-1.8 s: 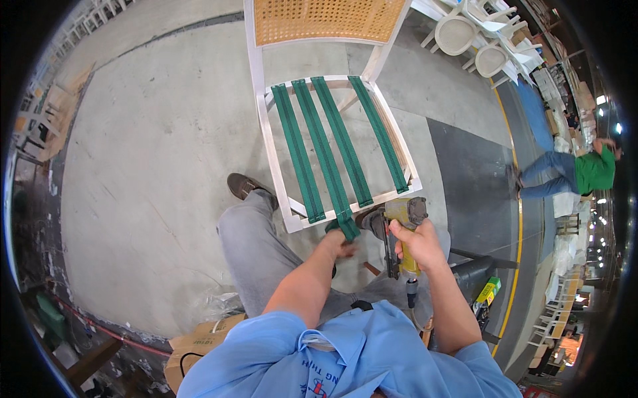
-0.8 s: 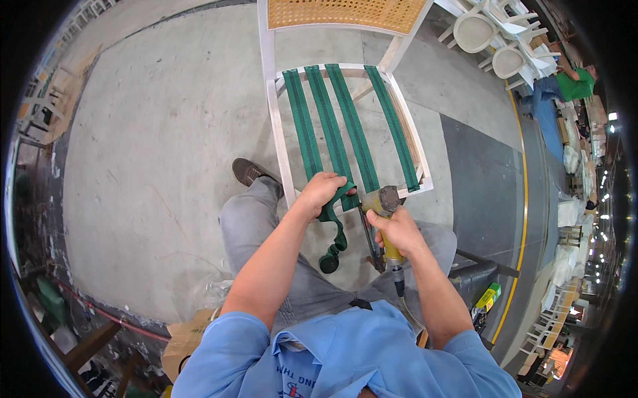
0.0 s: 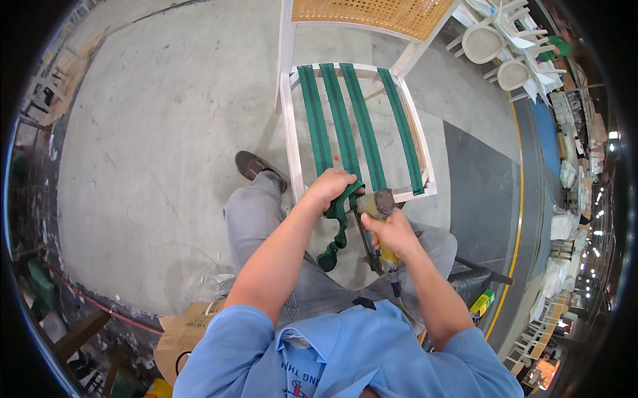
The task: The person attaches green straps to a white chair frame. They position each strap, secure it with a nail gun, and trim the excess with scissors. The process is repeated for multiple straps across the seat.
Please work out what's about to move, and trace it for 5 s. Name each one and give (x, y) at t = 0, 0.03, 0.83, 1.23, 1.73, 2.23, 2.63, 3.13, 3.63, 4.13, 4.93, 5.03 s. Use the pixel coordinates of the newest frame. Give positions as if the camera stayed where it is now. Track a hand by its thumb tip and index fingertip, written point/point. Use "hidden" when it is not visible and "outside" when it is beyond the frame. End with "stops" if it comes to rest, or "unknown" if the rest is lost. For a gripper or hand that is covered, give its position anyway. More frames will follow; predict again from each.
white chair frame with cane back: (351, 90) (351, 90) (360, 96) (344, 88) (343, 96) (346, 105) (344, 102) (340, 98) (326, 99) (321, 92) (342, 105) (342, 105)
yellow pneumatic nail gun: (380, 227) (381, 228) (461, 319) (457, 309) stops
red-handled scissors: hidden hidden (434, 347) (434, 347) (435, 351) (460, 299) (381, 243) (372, 241) (489, 291) (448, 340) (473, 349) (473, 349)
roll of green webbing strap: (337, 227) (338, 227) (345, 240) (333, 235) (341, 246) (339, 244) (337, 246) (338, 247) (371, 241) (363, 234) (400, 198) (390, 205)
left hand: (355, 175)/(359, 183) (355, 175)/(359, 183) (341, 217)/(337, 209) (331, 201)/(322, 188) (337, 226)/(327, 212) (322, 215)/(323, 219) (326, 210)/(329, 216) (326, 209)/(329, 214) (367, 238)/(371, 229) (348, 243)/(349, 229) (418, 169)/(424, 158) (398, 180)/(402, 172)
right hand: (362, 217)/(366, 222) (364, 216)/(368, 222) (472, 305)/(464, 305) (452, 318)/(446, 324) (431, 346)/(431, 346) (437, 293)/(451, 273) (374, 245)/(372, 229) (361, 241)/(355, 226) (461, 279)/(468, 277) (435, 339)/(440, 340) (375, 249)/(372, 235) (371, 258)/(367, 247)

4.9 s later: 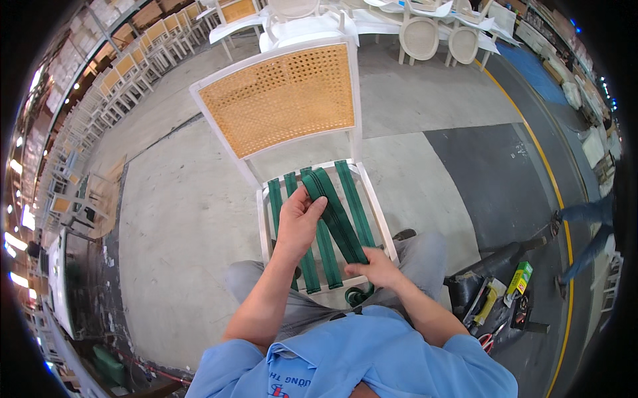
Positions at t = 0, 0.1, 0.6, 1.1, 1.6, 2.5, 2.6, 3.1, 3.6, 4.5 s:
yellow pneumatic nail gun: (486, 302) (486, 302) (486, 302) (486, 302) (486, 302) (486, 302) (486, 302) (486, 302) (486, 302) (465, 218)
roll of green webbing strap: (339, 227) (339, 235) (346, 257) (337, 257) (340, 242) (339, 223) (338, 222) (337, 220) (338, 226) (340, 229)
left hand: (326, 202)/(330, 193) (325, 216)/(328, 209) (337, 248)/(338, 246) (330, 235)/(331, 238) (332, 229)/(328, 220) (325, 204)/(320, 190) (326, 196)/(321, 182) (332, 192)/(325, 173) stops
right hand: (348, 273)/(344, 263) (350, 281)/(347, 274) (346, 247)/(352, 250) (344, 240)/(342, 231) (344, 225)/(343, 218) (326, 169)/(326, 168) (326, 170)/(327, 168) (327, 166)/(327, 163) (490, 282)/(495, 287) (460, 217)/(464, 214)

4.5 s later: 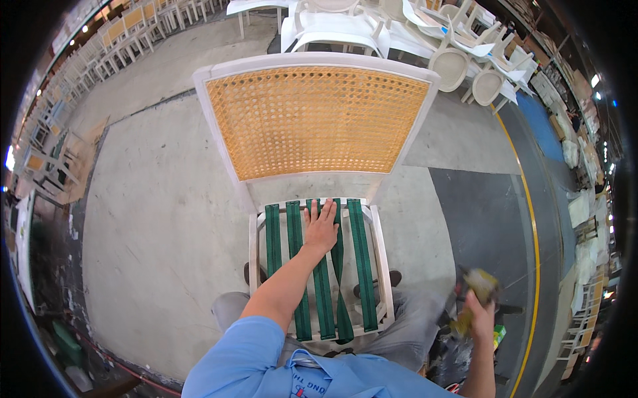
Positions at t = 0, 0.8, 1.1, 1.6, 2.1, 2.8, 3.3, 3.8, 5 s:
yellow pneumatic nail gun: (473, 298) (351, 214) (351, 213) (347, 214) (344, 216) (404, 258) (459, 333) (456, 330) (431, 322)
left hand: (337, 225)/(334, 201) (339, 224)/(337, 202) (338, 223)/(330, 205) (336, 220)/(328, 213) (333, 219)/(328, 214) (366, 246)/(368, 251) (438, 329)/(444, 327) (442, 335)/(451, 324) (422, 337)/(427, 316)
right hand: (467, 295)/(469, 289) (341, 197)/(344, 205) (340, 197)/(343, 205) (336, 200)/(340, 207) (333, 203)/(337, 209) (412, 234)/(401, 240) (480, 318)/(462, 306) (470, 341)/(466, 344) (469, 372)/(477, 372)

